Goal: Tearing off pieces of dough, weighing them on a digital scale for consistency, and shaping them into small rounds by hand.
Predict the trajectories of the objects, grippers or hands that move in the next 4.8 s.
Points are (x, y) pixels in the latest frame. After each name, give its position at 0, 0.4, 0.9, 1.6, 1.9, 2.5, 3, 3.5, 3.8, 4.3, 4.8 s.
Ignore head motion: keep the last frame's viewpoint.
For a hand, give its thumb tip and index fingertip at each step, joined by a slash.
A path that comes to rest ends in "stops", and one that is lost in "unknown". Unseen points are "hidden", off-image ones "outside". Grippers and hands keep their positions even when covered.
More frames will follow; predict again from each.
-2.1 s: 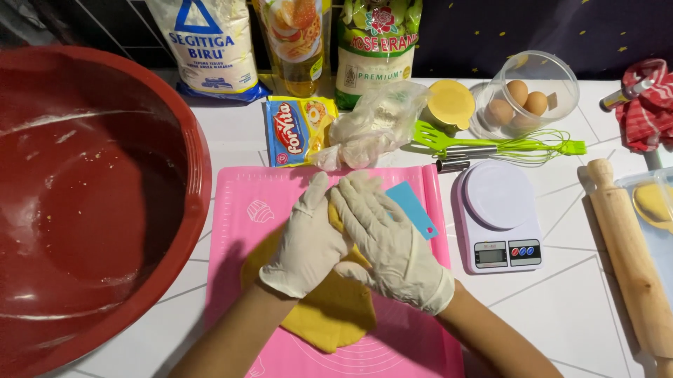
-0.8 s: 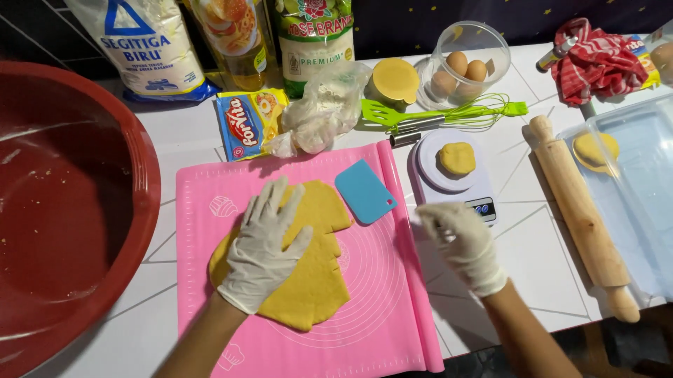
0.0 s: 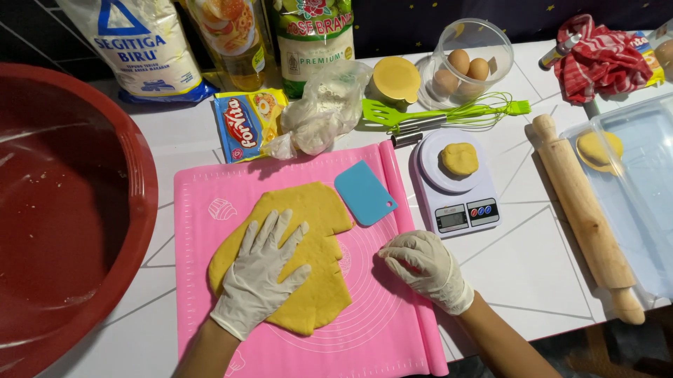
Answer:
small round yellow dough portion: (460, 159) (460, 159) (459, 161) (361, 251) (364, 248) (369, 243) (370, 239) (369, 241) (368, 242) (367, 244) (362, 249)
blue plastic dough scraper: (365, 193) (365, 193) (365, 193) (365, 193) (355, 192) (384, 201) (393, 237) (373, 237) (368, 234) (396, 210) (394, 220)
left hand: (308, 266)/(305, 224) (298, 259)/(300, 224) (313, 246)/(308, 207) (345, 269)/(351, 241) (355, 278)/(366, 253) (365, 262)/(373, 242) (363, 249)/(372, 234) (360, 251)/(374, 240) (358, 256)/(369, 245) (372, 265)/(362, 226) (359, 265)/(363, 233)
right hand: (383, 256)/(384, 253) (457, 184)/(460, 164) (455, 165)/(476, 147) (380, 217)/(370, 207) (356, 217)/(380, 189) (397, 212)/(396, 201) (416, 250)/(408, 245) (404, 260)/(389, 243) (392, 246)/(385, 239) (411, 222)/(407, 215) (410, 228)/(407, 216)

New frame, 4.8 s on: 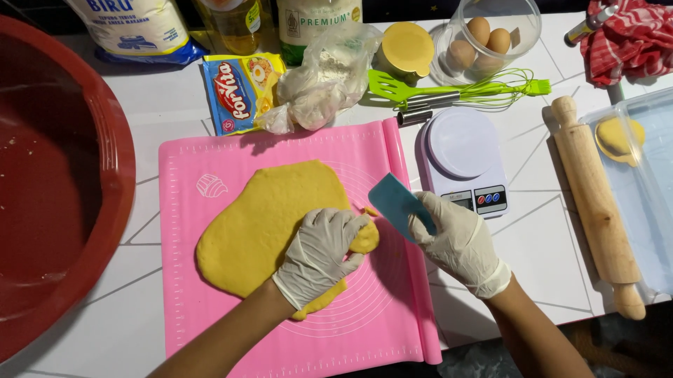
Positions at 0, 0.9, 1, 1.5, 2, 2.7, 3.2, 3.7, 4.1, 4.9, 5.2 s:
small round yellow dough portion: (363, 236) (362, 239) (361, 238) (346, 212) (340, 215) (461, 154) (472, 142) (472, 142) (472, 142) (468, 140) (466, 141)
blue plastic dough scraper: (400, 207) (379, 211) (385, 210) (374, 174) stops
left hand: (359, 252)/(365, 219) (355, 250)/(361, 228) (355, 252)/(359, 231) (329, 202)/(335, 209) (346, 207)/(343, 201) (331, 206)/(336, 186) (334, 209)/(337, 189) (334, 230)/(336, 198) (335, 230)/(336, 198) (333, 230)/(336, 198) (333, 226)/(336, 192)
right hand: (416, 217)/(413, 204) (394, 228)/(393, 210) (391, 224)/(396, 216) (399, 189)/(390, 162) (355, 230)/(335, 224) (470, 145)/(474, 134) (465, 162)/(467, 157) (391, 244)/(392, 242) (399, 233)/(400, 233) (462, 150)/(480, 112) (452, 155)/(472, 120)

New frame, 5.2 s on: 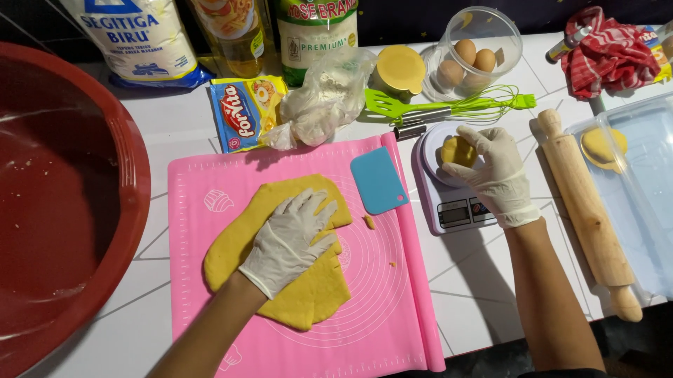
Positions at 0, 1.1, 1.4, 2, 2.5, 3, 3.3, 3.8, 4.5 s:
small round yellow dough portion: (457, 152) (306, 181) (311, 185) (336, 164) (328, 166) (318, 169) (294, 176) (291, 182) (277, 182)
tiny yellow dough scrap: (369, 222) (362, 223) (332, 232) hidden hidden hidden hidden hidden hidden
left hand: (335, 237)/(337, 204) (298, 183)/(301, 161) (302, 184)/(307, 164) (326, 165)/(324, 145) (330, 163)/(324, 155) (294, 162)/(312, 153) (300, 138)/(304, 150) (272, 137)/(275, 185) (259, 138)/(290, 150)
right hand: (445, 166)/(462, 132) (365, 226)/(369, 221) (338, 238)/(337, 234) (322, 180)/(317, 135) (314, 167)/(314, 153) (325, 160)/(324, 148) (347, 141)/(341, 124) (357, 133)/(346, 133) (343, 145)/(333, 139)

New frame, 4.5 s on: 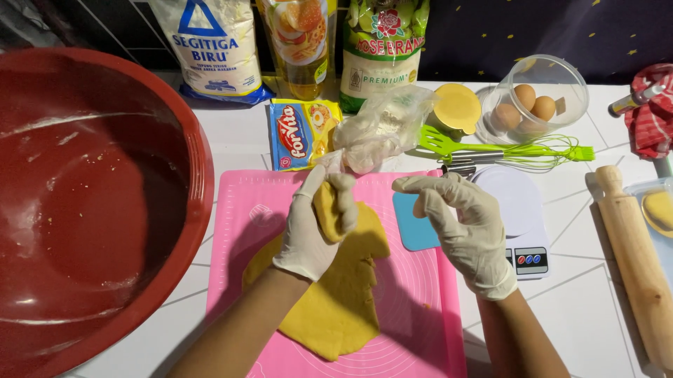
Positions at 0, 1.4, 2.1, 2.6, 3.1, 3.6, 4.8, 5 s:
small round yellow dough portion: (328, 211) (321, 212) (322, 207) (330, 212) (327, 214) (328, 209) (330, 193) (335, 188)
left hand: (318, 166)/(347, 182) (323, 161)/(318, 204) (317, 155)/(336, 178) (335, 163)/(347, 173) (336, 162)/(352, 172) (323, 166)/(343, 178) (333, 168)/(341, 163) (334, 168)/(347, 153)

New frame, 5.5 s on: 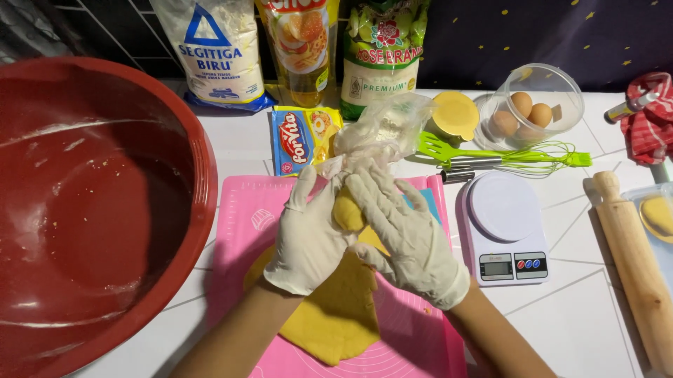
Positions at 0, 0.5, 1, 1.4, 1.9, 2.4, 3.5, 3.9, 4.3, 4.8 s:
small round yellow dough portion: (349, 209) (334, 199) (363, 216) (376, 186) (367, 192) (365, 192) (364, 196) (338, 171) (336, 166) (334, 165)
left hand: (309, 157)/(357, 158) (308, 157)/(346, 148) (365, 154)/(392, 165) (379, 190)/(385, 158) (382, 196)/(370, 176) (378, 199)/(375, 180) (367, 182)/(373, 174) (322, 156)/(346, 151) (321, 158)/(339, 138) (318, 158)/(334, 140)
right hand: (353, 238)/(352, 181) (344, 242)/(335, 195) (360, 236)/(362, 187) (365, 210)/(389, 155) (363, 203)/(370, 176) (361, 210)/(367, 177) (375, 194)/(377, 150) (339, 237)/(346, 157) (377, 214)/(378, 148) (346, 226)/(352, 152)

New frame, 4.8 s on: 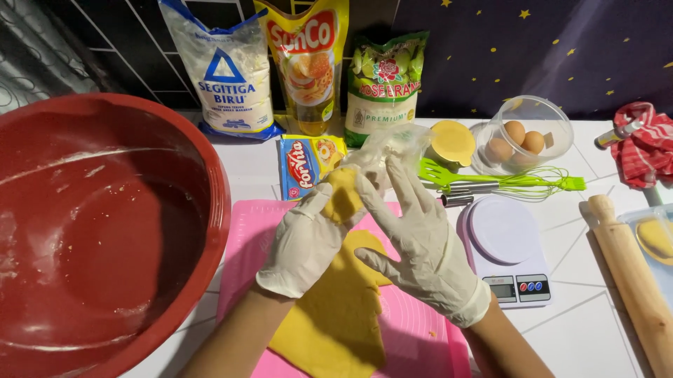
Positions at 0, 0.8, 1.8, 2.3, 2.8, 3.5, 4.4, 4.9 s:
small round yellow dough portion: (343, 193) (348, 193) (387, 212) (380, 221) (385, 212) (380, 213) (383, 227) (380, 217)
left hand: (328, 186)/(343, 170) (331, 190)/(339, 187) (392, 223)/(389, 204) (378, 227)/(372, 220) (375, 222)/(369, 200) (379, 221)/(372, 198) (405, 240)/(405, 217) (404, 237)/(397, 220)
right hand: (355, 251)/(360, 182) (344, 265)/(333, 215) (395, 220)/(401, 196) (373, 223)/(367, 203) (375, 223)/(377, 195) (369, 225)/(377, 201) (384, 222)/(387, 212) (389, 215)/(392, 201)

